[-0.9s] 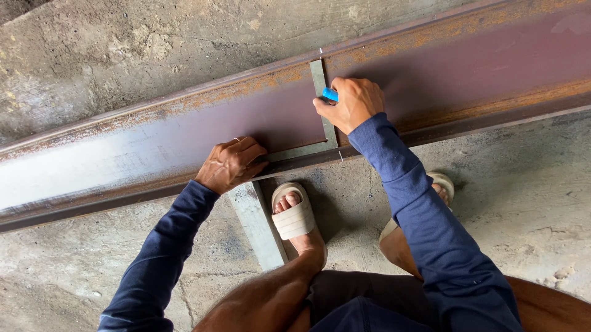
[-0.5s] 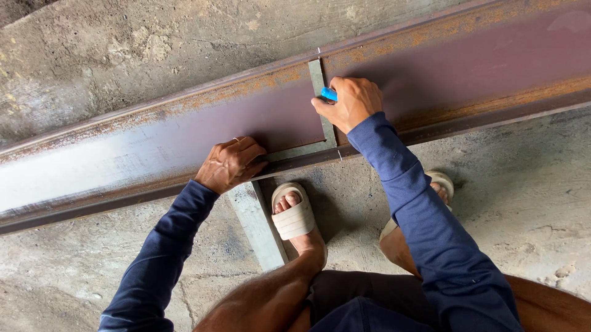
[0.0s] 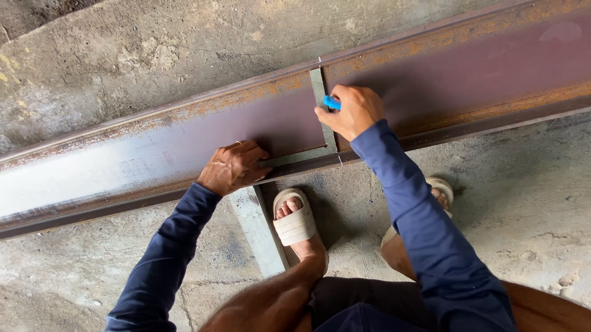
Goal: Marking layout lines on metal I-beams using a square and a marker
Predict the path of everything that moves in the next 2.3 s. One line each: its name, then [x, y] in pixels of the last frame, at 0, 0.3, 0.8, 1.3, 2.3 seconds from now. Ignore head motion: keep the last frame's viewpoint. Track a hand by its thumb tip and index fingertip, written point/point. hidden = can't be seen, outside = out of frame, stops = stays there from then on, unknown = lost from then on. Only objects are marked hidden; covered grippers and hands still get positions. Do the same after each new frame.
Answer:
blue marker with white tip: [331, 103] [367, 100] [345, 81] [351, 113] [374, 127]
left hand: [268, 167]/[264, 158] [305, 156]/[314, 119] [317, 142]/[329, 121] stops
right hand: [322, 105]/[339, 109] [361, 90]/[364, 82] [341, 82]/[347, 73] [347, 113]/[351, 107] [373, 129]/[378, 120]

